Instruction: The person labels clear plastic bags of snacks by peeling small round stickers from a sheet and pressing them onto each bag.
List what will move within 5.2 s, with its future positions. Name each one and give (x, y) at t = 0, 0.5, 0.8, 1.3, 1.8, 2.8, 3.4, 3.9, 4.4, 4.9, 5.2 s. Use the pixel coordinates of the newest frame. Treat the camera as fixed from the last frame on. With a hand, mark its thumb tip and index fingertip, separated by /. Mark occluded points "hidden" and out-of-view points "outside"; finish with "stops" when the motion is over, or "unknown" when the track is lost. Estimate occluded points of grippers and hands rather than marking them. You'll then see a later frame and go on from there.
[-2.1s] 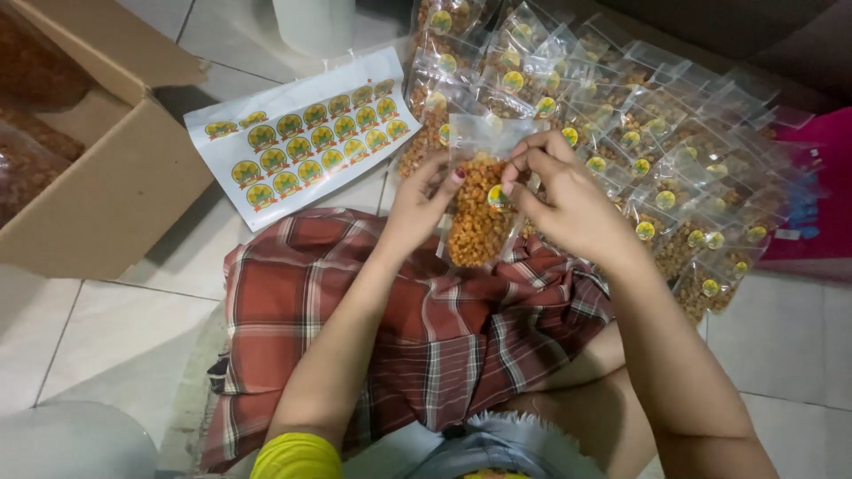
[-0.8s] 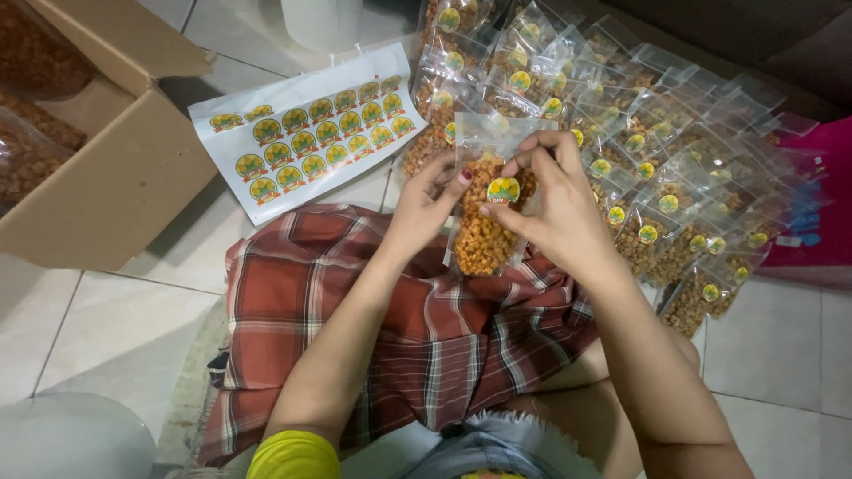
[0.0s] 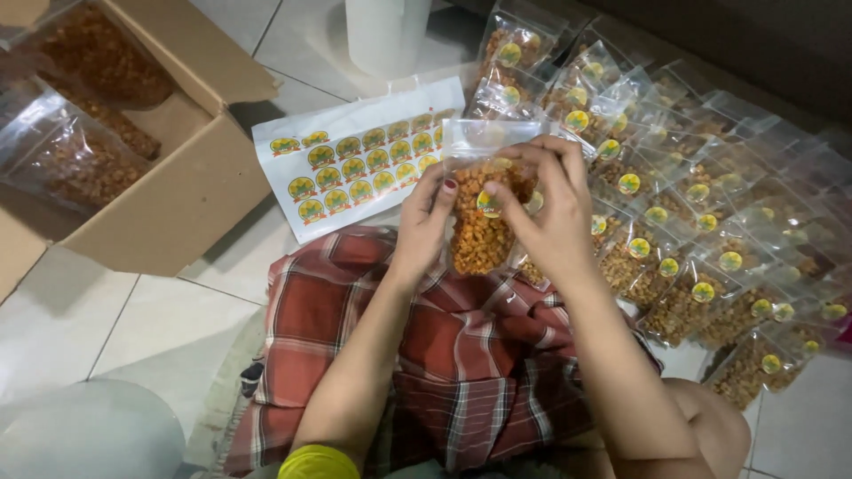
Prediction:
clear bag of orange snacks: (485, 202) (479, 199) (478, 203) (480, 203) (483, 205) (474, 198) (485, 198) (485, 190) (504, 164) (507, 165) (502, 158)
round yellow sticker: (490, 202) (486, 196) (486, 201) (488, 200) (490, 206) (481, 196) (490, 199) (488, 192) (512, 161) (517, 166) (508, 164)
left hand: (448, 181)/(461, 160) (441, 176)/(456, 156) (445, 182)/(458, 161) (442, 177)/(460, 158) (445, 178)/(466, 161) (446, 171)/(457, 160) (471, 250)/(459, 181) (477, 236)/(457, 175) (488, 213)/(482, 162) (494, 215)/(482, 164) (492, 207)/(473, 157)
right hand: (488, 181)/(508, 152) (471, 194)/(501, 157) (497, 178)/(515, 162) (489, 212)/(510, 174) (507, 183)/(518, 170) (496, 200)/(538, 157) (487, 207)/(519, 187) (490, 204)/(518, 191) (520, 193)/(567, 157) (520, 203)/(555, 157) (527, 195)/(561, 160)

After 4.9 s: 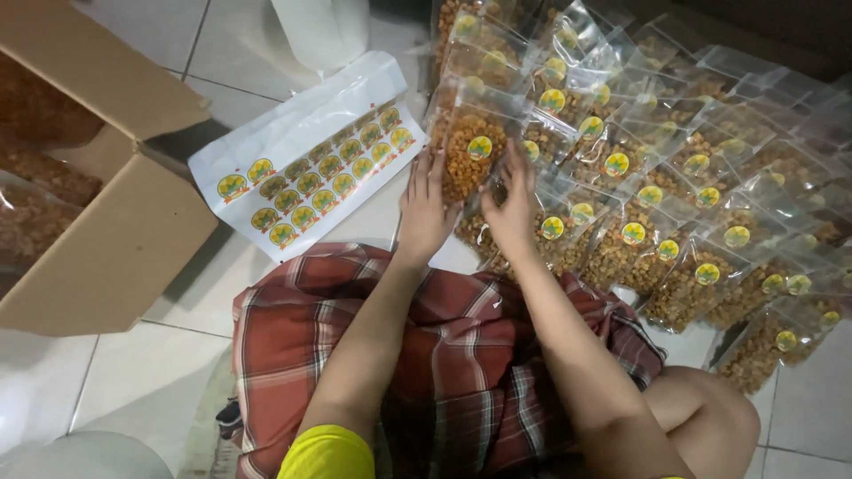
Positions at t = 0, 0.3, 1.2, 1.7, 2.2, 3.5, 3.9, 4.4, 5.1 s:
clear bag of orange snacks: (40, 106) (40, 106) (40, 106) (4, 82) outside (371, 183) (348, 185) (255, 212) (255, 212)
white sticker sheet: (309, 160) (309, 160) (309, 160) (309, 160) (309, 160) (309, 160) (309, 160) (311, 135) (324, 110)
round yellow sticker: (479, 148) (470, 147) (461, 134) stops
left hand: (461, 204)/(439, 152) (457, 196)/(428, 146) outside outside outside (354, 193)/(344, 165) (261, 194)/(240, 163) (251, 174)/(231, 161) (256, 178)/(256, 163)
right hand: (484, 189)/(513, 136) (490, 179)/(519, 138) (186, 124)/(162, 59) (9, 53)/outside (14, 54)/outside (405, 191)/(427, 162) (392, 174)/(405, 145) (301, 162)/(285, 130) (287, 160)/(280, 150)

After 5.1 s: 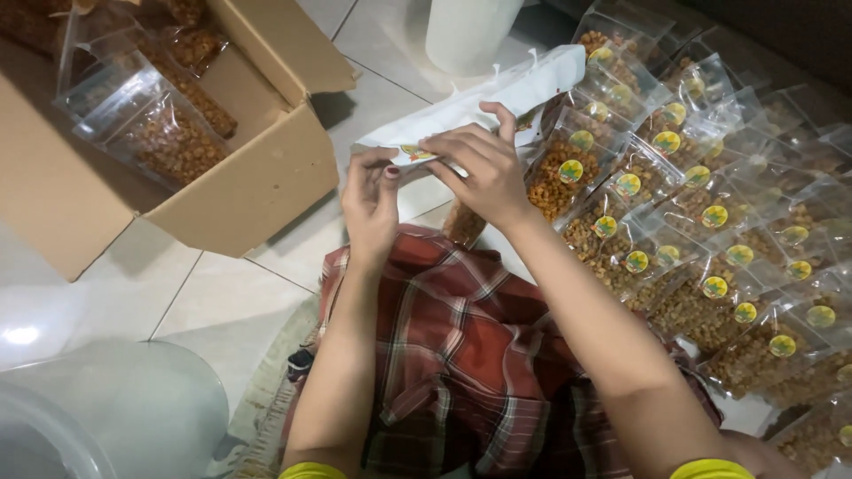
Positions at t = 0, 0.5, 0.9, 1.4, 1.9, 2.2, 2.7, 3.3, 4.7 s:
white sticker sheet: (469, 117) (482, 120) (482, 121) (476, 121) (478, 106) (474, 101) stops
right hand: (424, 157)/(422, 147) (427, 158)/(427, 160) (424, 155)/(432, 162) (422, 171)/(432, 156) (432, 163)/(436, 162) (434, 168)/(439, 148) (434, 163)/(441, 154) (443, 152)/(448, 149) (449, 146)/(457, 151)

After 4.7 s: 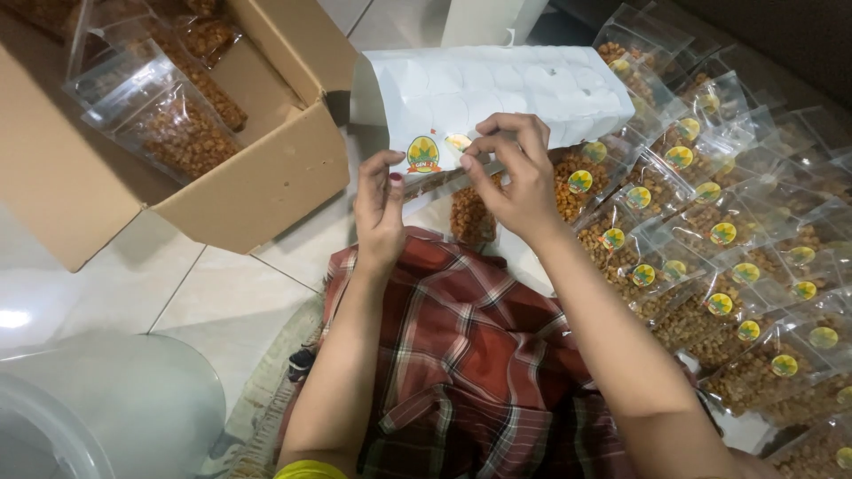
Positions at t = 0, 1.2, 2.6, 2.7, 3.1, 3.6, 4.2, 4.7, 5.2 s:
white sticker sheet: (489, 104) (490, 105) (454, 82) (454, 79) (444, 72) (447, 72) (448, 74) (453, 81) (463, 101)
round yellow sticker: (458, 142) (460, 147) (441, 125) (439, 123) (436, 115) (435, 110) (443, 112) (458, 114) (487, 128)
left hand: (395, 178)/(401, 158) (395, 179)/(400, 158) (388, 158)/(389, 136) (387, 156)/(389, 136) (382, 150)/(386, 130) (381, 146)/(383, 128) (375, 147)/(380, 131) (374, 147)/(379, 129) (374, 152)/(373, 129)
right hand: (463, 151)/(471, 157) (455, 158)/(465, 168) (451, 110)/(443, 107) (449, 109)/(441, 106) (442, 102)/(440, 99) (443, 100)/(442, 88) (461, 99)/(454, 90) (476, 111)/(469, 101) (500, 119)/(502, 114)

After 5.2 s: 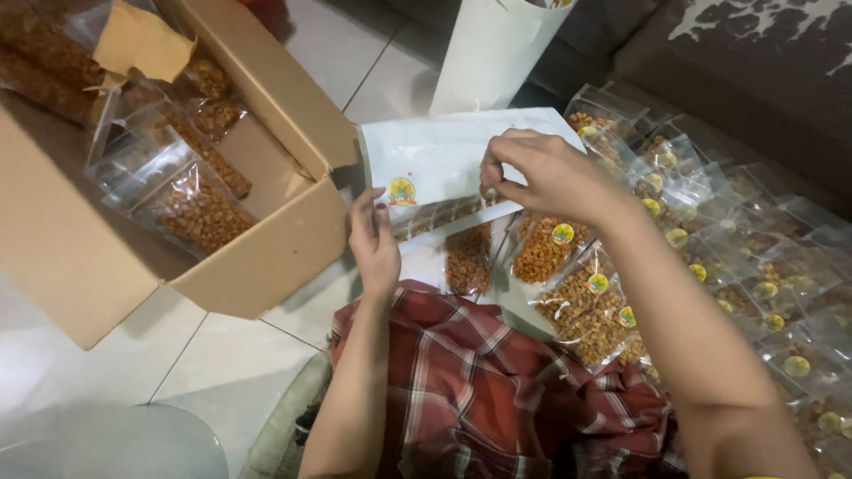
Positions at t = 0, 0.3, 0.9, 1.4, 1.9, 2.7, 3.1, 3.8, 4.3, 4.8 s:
clear bag of orange snacks: (467, 254) (467, 254) (467, 254) (471, 267) (484, 286) (627, 349) (728, 426) (754, 446) (759, 452) (775, 467)
white sticker sheet: (466, 170) (467, 179) (465, 270) stops
round yellow sticker: (489, 194) (514, 231) hidden hidden hidden hidden (804, 468) (806, 450) (808, 450) (823, 466)
left hand: (381, 212)/(379, 191) (390, 213)/(384, 192) (441, 257)/(431, 241) (461, 277)/(440, 270) (473, 296)/(458, 278) (610, 368)/(573, 320) (675, 415)/(639, 360) (691, 449)/(665, 385) (694, 456)/(670, 386) (714, 471)/(679, 392)
right hand: (499, 186)/(502, 183) (534, 223)/(544, 226) (613, 273)/(612, 265) (653, 300)/(654, 284) (698, 366)/(687, 347) (825, 467)/(823, 457) (832, 462)/(820, 439) (828, 434)/outside (831, 434)/outside outside

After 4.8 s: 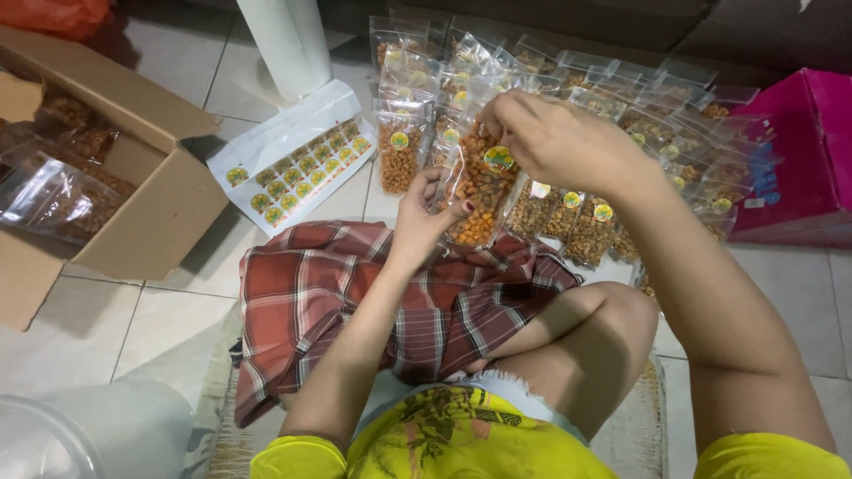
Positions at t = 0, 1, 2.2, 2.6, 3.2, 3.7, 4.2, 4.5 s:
clear bag of orange snacks: (481, 176) (466, 139) (475, 141) (477, 144) (472, 145) (482, 149) stops
round yellow sticker: (498, 158) (470, 134) (476, 138) (477, 142) (473, 146) (481, 151) stops
left hand: (470, 206)/(451, 173) (457, 184)/(431, 161) (473, 152)/(444, 124) (456, 150)/(442, 125) (471, 153)/(442, 132) (474, 156)/(448, 135) (490, 155)/(453, 132) (457, 147)/(447, 135)
right hand: (521, 128)/(504, 119) (522, 142)/(575, 102) (485, 149)/(505, 122) (484, 153)/(505, 128) (475, 158)/(500, 132) (484, 147)/(509, 129) (490, 149)/(507, 136) (494, 155)/(509, 141)

